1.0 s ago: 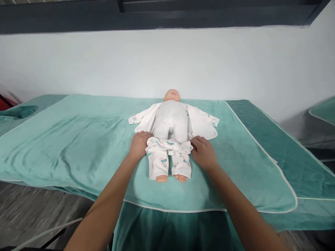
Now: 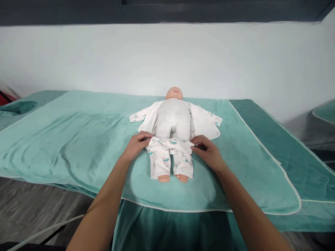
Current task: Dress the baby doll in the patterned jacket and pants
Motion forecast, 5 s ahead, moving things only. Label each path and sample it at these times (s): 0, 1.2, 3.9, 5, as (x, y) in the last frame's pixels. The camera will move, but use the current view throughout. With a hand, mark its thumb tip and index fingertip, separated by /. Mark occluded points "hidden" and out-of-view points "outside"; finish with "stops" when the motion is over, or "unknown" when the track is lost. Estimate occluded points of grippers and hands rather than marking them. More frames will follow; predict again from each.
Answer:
baby doll: (174, 114) (174, 114) (174, 105) (173, 104)
white patterned baby pants: (171, 155) (171, 152) (172, 146) (171, 146)
left hand: (153, 139)/(154, 139) (151, 131)/(151, 128) unknown
right hand: (191, 146)/(192, 144) (193, 136)/(194, 138) (186, 119)/(188, 117) (186, 119)/(189, 117)

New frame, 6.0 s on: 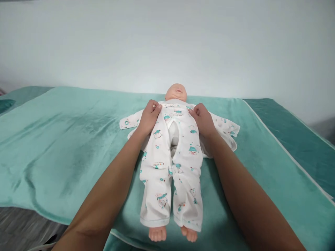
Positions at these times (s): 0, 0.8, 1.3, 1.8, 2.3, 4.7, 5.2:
baby doll: (176, 98) (176, 98) (176, 98) (176, 98) (176, 98) (174, 86) (175, 84)
white patterned baby pants: (172, 162) (170, 161) (174, 156) (172, 156) (172, 153) (172, 152) (173, 155)
right hand: (189, 110)/(195, 114) (186, 104)/(191, 112) (188, 101)/(194, 106) (187, 107)/(183, 98) (190, 113)/(183, 106) (185, 121)/(185, 121) (189, 119)/(192, 123)

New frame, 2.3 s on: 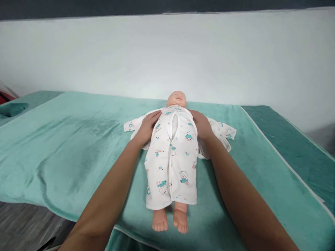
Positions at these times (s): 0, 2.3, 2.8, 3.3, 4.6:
right hand: (189, 118)/(183, 112) (185, 126)/(185, 126) (188, 124)/(191, 128) (188, 124)/(189, 126) (192, 113)/(192, 116)

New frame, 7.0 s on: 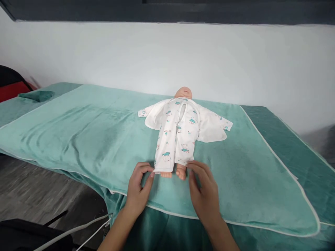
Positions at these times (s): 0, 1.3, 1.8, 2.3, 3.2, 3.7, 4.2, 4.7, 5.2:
left hand: (151, 172)/(153, 171) (170, 173)/(172, 166) (165, 170)/(161, 164) (165, 174)/(164, 167) (160, 134)/(162, 127) (170, 130)/(172, 127) unknown
right hand: (191, 172)/(185, 167) (192, 181)/(191, 181) (190, 179)/(191, 177) (190, 179)/(189, 177) (191, 138)/(188, 135) (192, 136)/(191, 137) (190, 135)/(187, 134) (190, 135)/(189, 140) (197, 149)/(193, 151)

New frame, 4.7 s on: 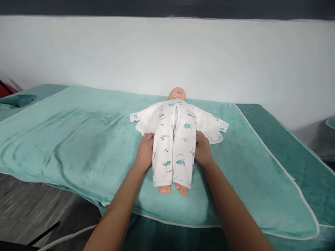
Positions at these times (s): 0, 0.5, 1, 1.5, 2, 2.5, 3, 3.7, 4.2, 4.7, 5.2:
white patterned baby jacket: (205, 124) (205, 127) (205, 128) (206, 127) (204, 128) (182, 116) (178, 121) (178, 122) (174, 121) (176, 114) (173, 119)
white patterned baby pants: (174, 142) (174, 160) stops
left hand: (158, 141)/(157, 149) (156, 143)/(158, 150) (158, 143)/(163, 146) (154, 140)/(158, 140) (149, 137)/(153, 134) (150, 137)/(154, 134) (150, 137)/(155, 135) (147, 137)/(152, 135) (143, 122)/(141, 123) (177, 121)/(178, 121) (158, 133)/(160, 140)
right hand: (185, 139)/(184, 144) (193, 153)/(188, 156) (188, 155)/(182, 153) (201, 148)/(198, 146) (212, 135)/(218, 132) (174, 133)/(174, 136) (193, 145)/(192, 143) (192, 117)/(193, 109) (180, 115)/(180, 105) (180, 114)/(179, 104) (181, 111)/(179, 106)

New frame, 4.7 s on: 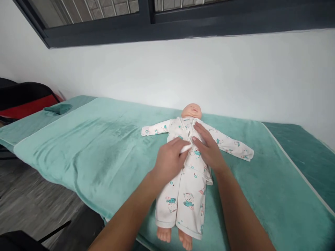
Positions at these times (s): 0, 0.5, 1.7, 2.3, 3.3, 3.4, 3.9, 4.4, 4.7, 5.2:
white patterned baby jacket: (187, 137) (183, 143) (187, 141) (189, 145) stops
left hand: (188, 146)/(189, 145) (166, 156)/(168, 163) (180, 165)/(188, 166) (190, 118)/(192, 120) (192, 116)/(193, 117) (194, 117)/(193, 116) (190, 121)/(193, 116) (191, 120)/(192, 116) (190, 121)/(191, 119) (190, 126)/(187, 129)
right hand: (192, 137)/(192, 125) (194, 133)/(192, 127) (194, 123)/(198, 124) (197, 121)/(199, 124) (191, 122)/(192, 120) (191, 123)/(192, 120) (190, 124)/(191, 119) (188, 124)/(190, 118) (189, 127)/(194, 122) (192, 132)/(196, 137)

